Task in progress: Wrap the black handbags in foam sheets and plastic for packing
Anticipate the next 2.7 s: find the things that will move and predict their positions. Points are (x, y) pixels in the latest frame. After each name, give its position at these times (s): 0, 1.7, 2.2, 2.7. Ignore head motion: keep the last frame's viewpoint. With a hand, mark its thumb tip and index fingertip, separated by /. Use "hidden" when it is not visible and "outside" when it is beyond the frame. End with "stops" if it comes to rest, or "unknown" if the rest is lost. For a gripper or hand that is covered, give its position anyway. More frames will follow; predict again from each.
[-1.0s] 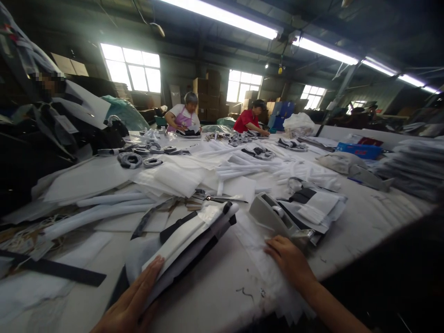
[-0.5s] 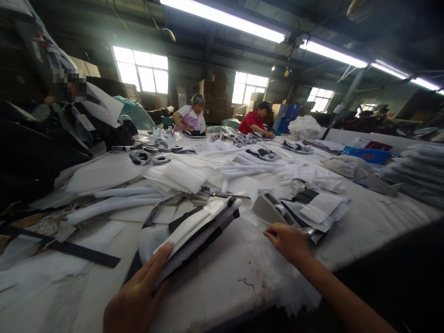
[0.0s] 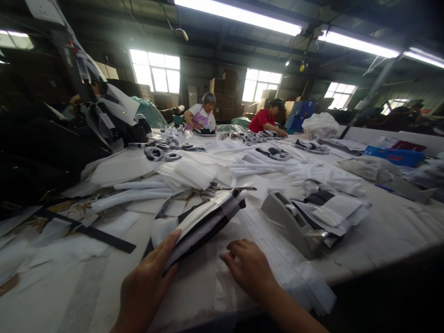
black handbag wrapped in white foam: (196, 227) (216, 244) (223, 252) (223, 252)
translucent white wrapping strip: (228, 268) (188, 220) (189, 222) (180, 245)
left hand: (167, 257)/(175, 230) (190, 283)/(206, 266) unknown
right hand: (223, 257)/(225, 258) (187, 210)/(198, 219) (177, 204)/(181, 206) (187, 236)/(184, 237)

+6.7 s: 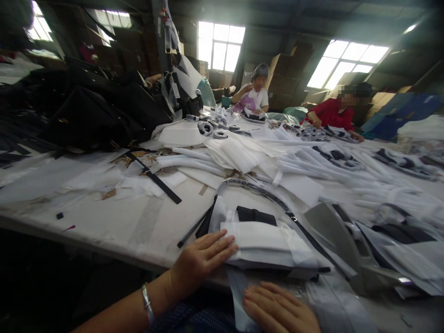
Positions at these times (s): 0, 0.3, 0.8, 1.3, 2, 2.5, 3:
translucent white wrapping strip: (239, 287) (244, 262) (246, 255) (244, 256) (239, 276) (235, 245) (237, 248)
left hand: (222, 257)/(237, 250) (223, 258)/(237, 250) (226, 258)/(240, 250) (230, 262)/(241, 254) (229, 265)/(237, 261) (227, 260)/(235, 256) (221, 264)/(232, 259)
right hand: (267, 321)/(246, 305) (261, 269)/(250, 265) (259, 254)/(247, 249) (259, 260)/(249, 254) (262, 298)/(247, 293) (238, 241)/(236, 246) (236, 239)/(239, 244)

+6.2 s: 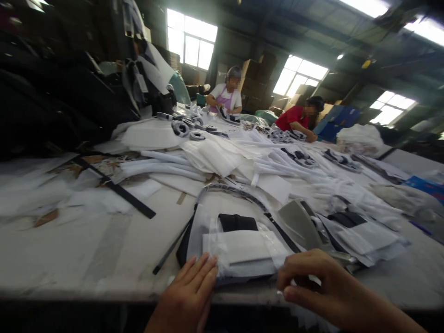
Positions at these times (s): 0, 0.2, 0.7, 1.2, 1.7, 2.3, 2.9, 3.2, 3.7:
piece of clear tape: (280, 292) (223, 281) (218, 266) (215, 256) (220, 254) (218, 240) (217, 241) (214, 240) (218, 246)
left hand: (202, 286)/(219, 269) (200, 287)/(219, 268) (202, 278)/(216, 261) (202, 276)/(215, 266) (210, 274)/(213, 273) (209, 273)/(215, 265) (207, 276)/(215, 266) (205, 276)/(216, 267) (203, 280)/(214, 268)
right hand: (280, 289)/(280, 293) (233, 284)/(233, 285) unknown

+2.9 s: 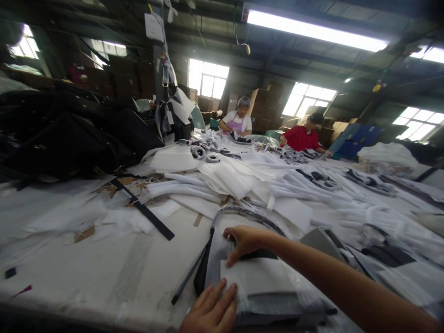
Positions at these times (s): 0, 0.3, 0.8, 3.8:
black handbag wrapped in white foam: (257, 275) (257, 275) (257, 275) (258, 257)
left hand: (228, 312)/(236, 302) (225, 312)/(237, 302) (224, 317)/(235, 303) (250, 243)/(240, 231)
right hand: (229, 270)/(223, 240) (226, 245)/(224, 234) (232, 276)/(220, 228) (305, 270)/(293, 251)

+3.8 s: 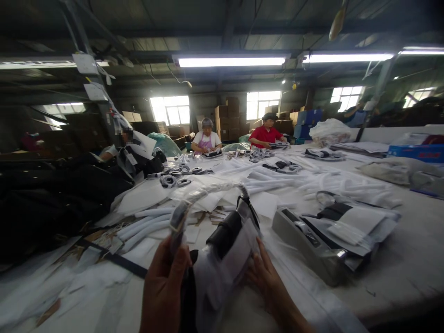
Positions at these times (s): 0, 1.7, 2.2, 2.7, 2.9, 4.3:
black handbag wrapped in white foam: (221, 259) hidden hidden (227, 222) (227, 222) (237, 231)
coiled black strap in wrapping: (183, 182) (184, 182) (198, 165) (266, 197) (256, 215) (230, 206)
left hand: (185, 248)/(187, 242) (189, 181)/(188, 179) (187, 173)/(192, 168) (212, 193)/(220, 183) (207, 192)/(208, 197) (228, 195)/(234, 206)

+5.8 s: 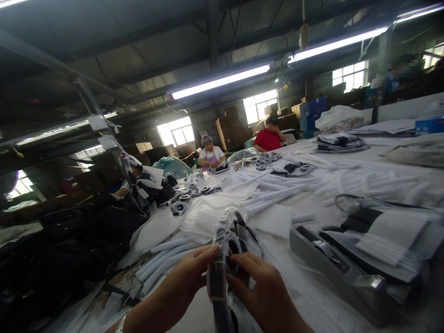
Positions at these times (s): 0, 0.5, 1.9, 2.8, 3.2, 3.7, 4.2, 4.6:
black handbag wrapped in white foam: (230, 285) (231, 283) (199, 277) (197, 290) (199, 288) (200, 295) (190, 302) (189, 306)
coiled black strap in wrapping: (229, 250) (228, 246) (197, 250) (199, 252) (198, 249) stops
brown cardboard strip: hidden hidden (243, 240) (256, 274) (227, 266) (208, 256) (201, 259) (193, 256)
left hand: (222, 247)/(232, 256) (222, 250)/(230, 255) (189, 249)/(200, 250) (190, 249)/(202, 251) (196, 251)/(207, 254) (201, 254)/(212, 253) (196, 253)/(198, 233) (196, 256)/(191, 235)
right hand: (228, 275)/(224, 263) (237, 273)/(230, 260) (240, 242)/(241, 237) (263, 278)/(262, 284) (230, 270)/(229, 278) (204, 256)/(205, 272) (205, 253)/(200, 262) (205, 258)/(199, 257)

